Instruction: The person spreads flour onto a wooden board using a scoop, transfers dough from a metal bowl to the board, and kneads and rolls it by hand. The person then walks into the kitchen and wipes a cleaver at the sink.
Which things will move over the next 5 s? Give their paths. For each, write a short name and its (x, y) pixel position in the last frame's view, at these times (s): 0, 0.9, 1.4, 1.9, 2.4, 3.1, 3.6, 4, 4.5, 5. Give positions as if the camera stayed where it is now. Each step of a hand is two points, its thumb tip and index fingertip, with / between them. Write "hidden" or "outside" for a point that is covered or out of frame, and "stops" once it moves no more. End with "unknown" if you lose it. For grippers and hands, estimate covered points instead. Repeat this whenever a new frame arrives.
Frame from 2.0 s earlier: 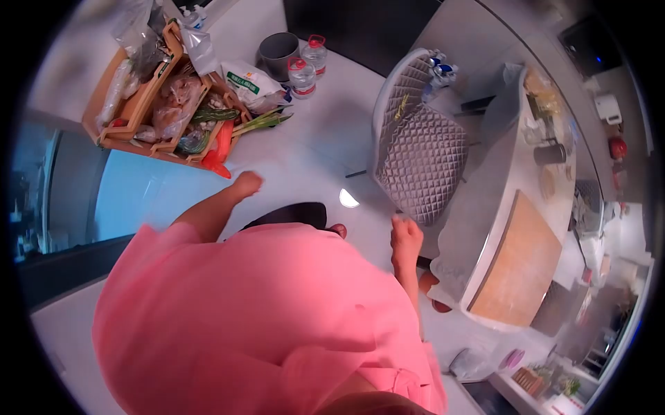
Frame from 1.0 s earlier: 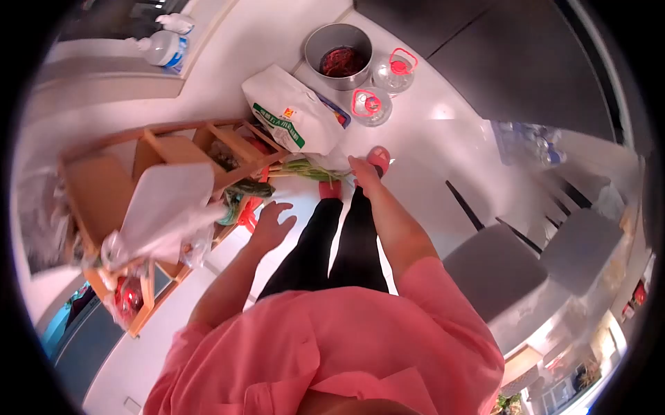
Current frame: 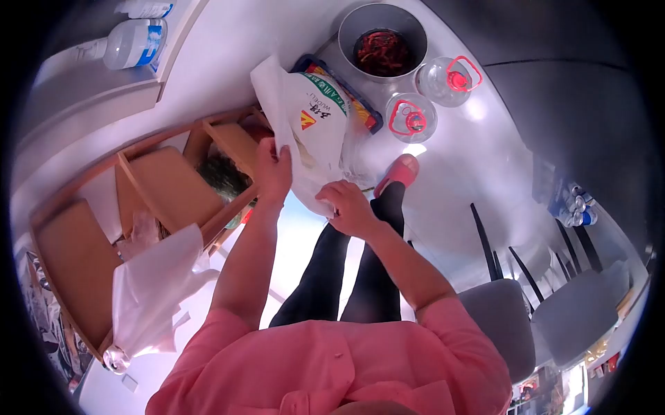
white flour sack: (310, 130) (294, 132) (293, 130) (288, 135) (292, 137) (302, 133) (301, 130) (300, 123) (303, 103) (303, 103)
translucent plastic scoop: hidden hidden hidden hidden hidden (291, 151) (293, 155) (285, 185) (288, 345) outside
left hand: (291, 146)/(279, 139) (257, 175)/(255, 175) (260, 178)/(258, 179) (266, 190)/(261, 185) (265, 191)/(260, 188) (267, 194)/(262, 189) (269, 185)/(256, 181) (276, 207)/(265, 199) (232, 244)/(278, 229) outside/(352, 414)
right hand: (336, 209)/(323, 199) (316, 152)/(329, 119) (294, 147)/(298, 140) (311, 127)/(316, 110) (322, 146)/(324, 141) (314, 172)/(311, 156) (331, 190)/(330, 161) (340, 236)/(332, 207) (355, 391)/(348, 360) outside

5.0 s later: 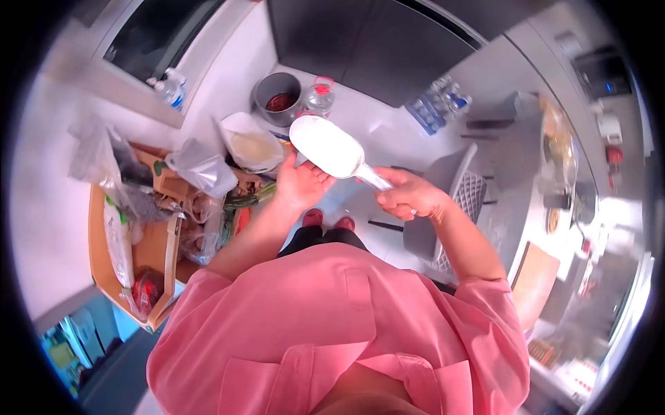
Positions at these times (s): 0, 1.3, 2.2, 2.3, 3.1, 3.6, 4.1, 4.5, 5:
translucent plastic scoop: (332, 149) (511, 312) (527, 285) (528, 282) (528, 273) (524, 265) (526, 264) stops
left hand: (293, 145)/(325, 147) (512, 312)/(503, 322) (532, 301)/(527, 299) (534, 300)/(530, 300) (534, 289)/(531, 289) (535, 272)/(531, 273) (538, 271)/(535, 270) stops
right hand: (382, 201)/(364, 184) (511, 354)/(511, 342) (528, 301)/(528, 299) (529, 298)/(529, 297) (525, 295)/(538, 288) (528, 298)/(532, 291) (528, 295)/(531, 298) (521, 290)/(528, 285) (523, 304)/(529, 303)

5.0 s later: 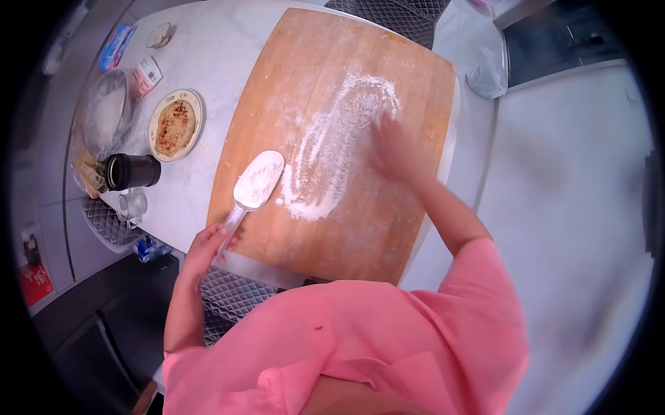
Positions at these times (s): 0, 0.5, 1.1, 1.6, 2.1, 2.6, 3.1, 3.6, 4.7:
clear plastic cover: (105, 111) (105, 111) (105, 111) (105, 111) (105, 111) (105, 111) (104, 117) (103, 116) (103, 136)
left hand: (228, 229)/(233, 232) (220, 229)/(228, 235) (217, 241)/(224, 241) (198, 266)/(198, 255) (192, 311)/(202, 304) (135, 294)/(142, 287) (121, 132)/(118, 128) (98, 110)/(100, 111) (61, 184)/(67, 190)
right hand: (367, 152)/(373, 122) (352, 178)/(354, 151) (355, 144)/(367, 134) (368, 202)/(354, 180) (354, 200)/(365, 196) (359, 192)/(352, 169) (310, 194)/(324, 176) (193, 134)/(202, 111) (130, 100)/(145, 100)

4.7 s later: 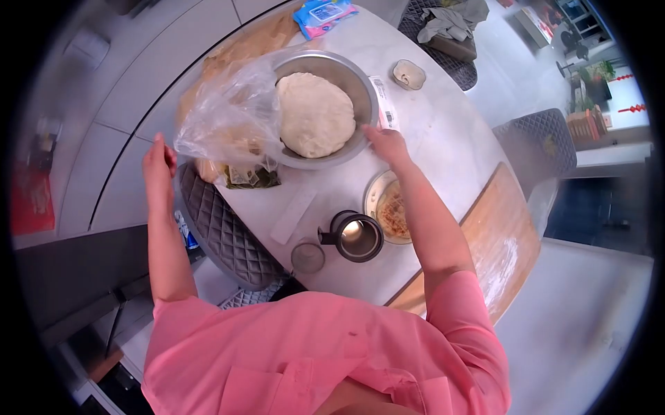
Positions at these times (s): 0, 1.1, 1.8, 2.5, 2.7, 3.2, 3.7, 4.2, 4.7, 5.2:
large metal bowl: (317, 109) (334, 112) (516, 245) (491, 376) (488, 378) (507, 339) (526, 289) (528, 270) (543, 236) (537, 217)
lump of white dough: (315, 114) (332, 117) (516, 258) (490, 382) (487, 383) (507, 344) (532, 300) (542, 278) (557, 242) (543, 222)
left hand: (159, 134)/(169, 155) (299, 153)/(312, 157) (455, 274)/(460, 256) (477, 385)/(476, 384) (477, 383)/(475, 384) (495, 355)/(495, 347) (521, 324)/(520, 320) (537, 308)/(534, 305) (556, 269)/(552, 266) (552, 247)/(547, 244)
right hand: (367, 127)/(373, 138) (365, 125)/(369, 127) (515, 315)/(511, 303) outside outside (505, 382)/(497, 386) (552, 335)/(545, 340) (581, 269)/(576, 275) (584, 212)/(580, 217) (545, 205)/(541, 187)

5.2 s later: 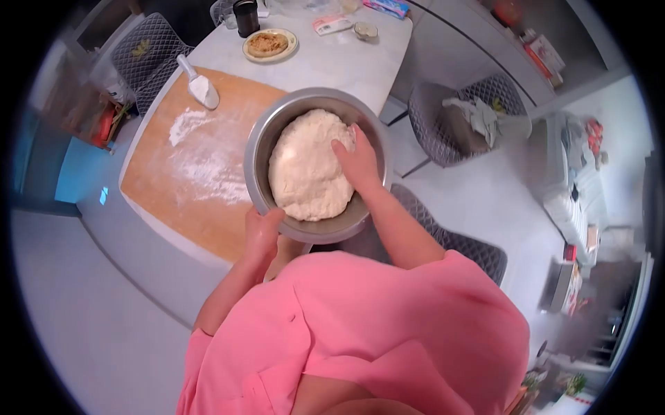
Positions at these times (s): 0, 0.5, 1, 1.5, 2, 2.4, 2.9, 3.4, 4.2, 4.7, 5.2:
large metal bowl: (317, 165) (360, 89) (358, 73) (351, 64) (344, 72) (347, 62) (344, 64) stops
lump of white dough: (312, 166) (349, 97) (349, 73) (347, 70) (346, 67) (345, 67) (342, 69) (347, 66) (347, 79) (346, 68) (349, 78)
left hand: (280, 212)/(282, 202) (341, 122)/(337, 119) (340, 97)/(339, 102) (345, 91)/(340, 92) (358, 94)/(352, 100) (314, 62)/(297, 68) (307, 66)/(299, 67) stops
right hand: (335, 142)/(354, 124) (355, 69)/(357, 72) (356, 77)/(356, 64) (354, 59)/(361, 45) (352, 56)/(345, 47) (340, 52)/(336, 50) (329, 51)/(324, 59) (335, 61)/(326, 61) (312, 68)/(317, 73) (358, 66)/(352, 68) (323, 64)/(323, 70)

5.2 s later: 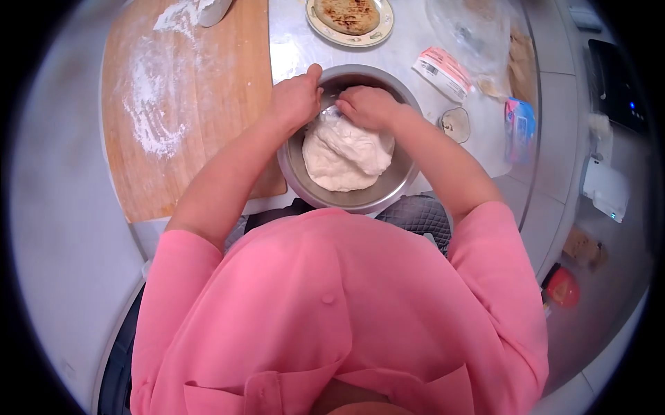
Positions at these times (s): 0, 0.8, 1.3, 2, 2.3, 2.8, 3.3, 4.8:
lump of white dough: (346, 150) (346, 152) (339, 160) (339, 162) (346, 166) (348, 163) (349, 165) (354, 159)
right hand: (345, 105)/(343, 107) (377, 113)/(373, 118) (318, 126)/(322, 130) (308, 123)/(308, 122) (302, 160)/(300, 153) (342, 114)/(340, 112) (306, 161)/(308, 157) (361, 104)/(356, 100)

